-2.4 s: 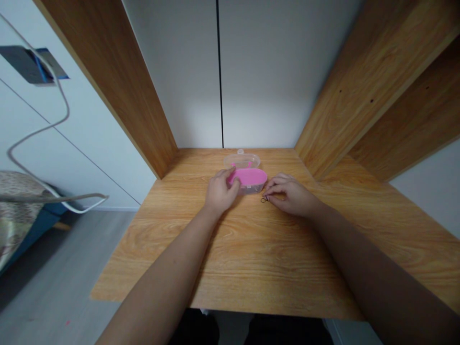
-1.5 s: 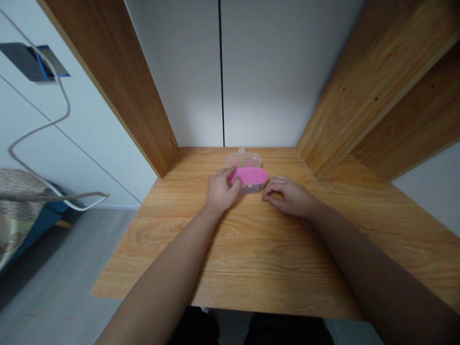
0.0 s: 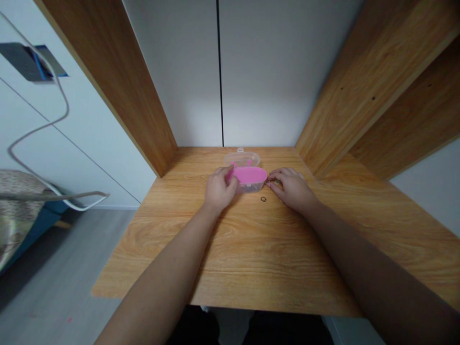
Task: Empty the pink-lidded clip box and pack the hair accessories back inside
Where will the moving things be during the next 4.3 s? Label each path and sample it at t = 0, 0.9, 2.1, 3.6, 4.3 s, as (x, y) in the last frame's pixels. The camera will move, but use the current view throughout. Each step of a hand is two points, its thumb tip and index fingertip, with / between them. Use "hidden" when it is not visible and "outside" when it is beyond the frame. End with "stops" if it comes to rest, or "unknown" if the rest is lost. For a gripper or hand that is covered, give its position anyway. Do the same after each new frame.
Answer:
right hand: (269, 183)/(267, 182) (267, 186)/(267, 186) (267, 179)/(261, 178) (291, 176)/(282, 173) (276, 174)/(276, 175)

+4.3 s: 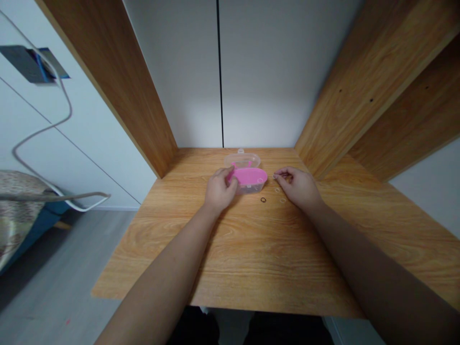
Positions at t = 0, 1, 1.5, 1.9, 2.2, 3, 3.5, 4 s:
small pale hair tie: (275, 178) (267, 176) (265, 181) stops
small pale hair tie: (277, 190) (277, 189) (277, 189) (277, 189) (275, 185) (272, 174) (261, 176) (259, 177)
small white hair tie: (284, 199) (284, 199) (284, 199) (284, 199) (283, 200) (273, 174) (260, 177) (258, 178)
right hand: (276, 175)/(276, 176) (270, 175)/(268, 176) (278, 188)/(276, 189) (278, 190)/(278, 191) (282, 199)/(284, 199) (273, 174)/(272, 174) (261, 177)/(260, 178) (264, 179)/(255, 177)

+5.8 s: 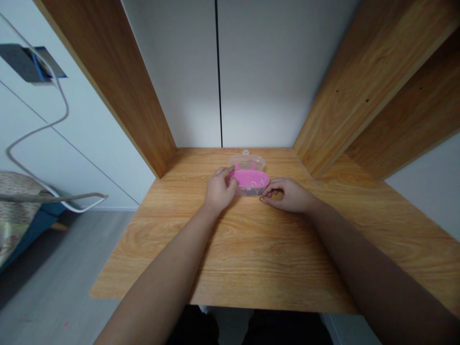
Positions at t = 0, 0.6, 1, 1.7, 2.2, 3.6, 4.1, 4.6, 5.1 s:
small black hair tie: (262, 199) (263, 202) (240, 203) (241, 206) (247, 205) (260, 180) (261, 181) (257, 183) (256, 183)
right hand: (264, 201)/(264, 199) (267, 203)/(266, 203) (264, 204)/(263, 203) (245, 209)/(241, 211) (249, 206)/(249, 209) (263, 183)/(261, 182) stops

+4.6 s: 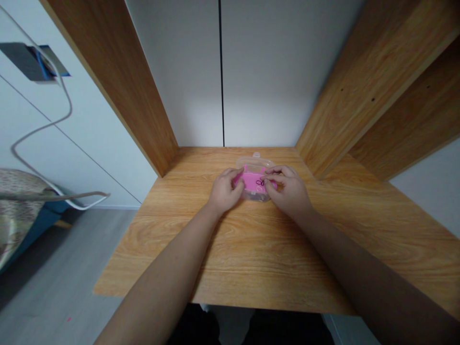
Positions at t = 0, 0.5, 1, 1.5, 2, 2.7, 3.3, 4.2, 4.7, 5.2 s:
left hand: (241, 180)/(246, 171) (242, 180)/(246, 171) (241, 181)/(246, 170) (242, 181)/(245, 170) (241, 181)/(246, 171) (259, 197)/(237, 158) (257, 194)/(226, 155) (255, 192)/(238, 162) (260, 196)/(236, 159) (240, 172)/(234, 160)
right hand: (267, 181)/(260, 180) (266, 180)/(263, 179) (268, 180)/(263, 187) (267, 180)/(261, 183) (268, 177)/(262, 177) (272, 171)/(276, 158) (273, 171)/(278, 154) (265, 178)/(262, 173) stops

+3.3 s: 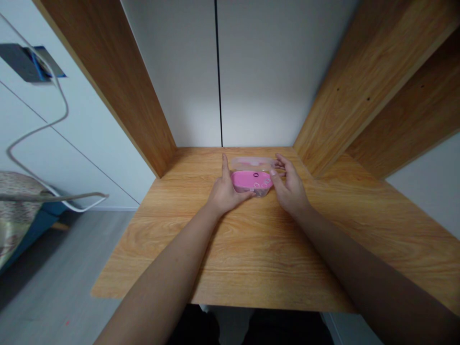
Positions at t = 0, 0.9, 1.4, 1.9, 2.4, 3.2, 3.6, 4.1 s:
left hand: (255, 194)/(224, 155) (253, 192)/(236, 162) (258, 196)/(234, 159) (238, 173)/(232, 160) (238, 172)/(232, 160) (237, 172)/(238, 163) stops
right hand: (271, 171)/(276, 154) (262, 178)/(259, 173) (263, 177)/(261, 174) (261, 178)/(260, 173) (260, 180)/(260, 174) (255, 190)/(259, 177) (255, 189)/(251, 172) (255, 187)/(251, 174)

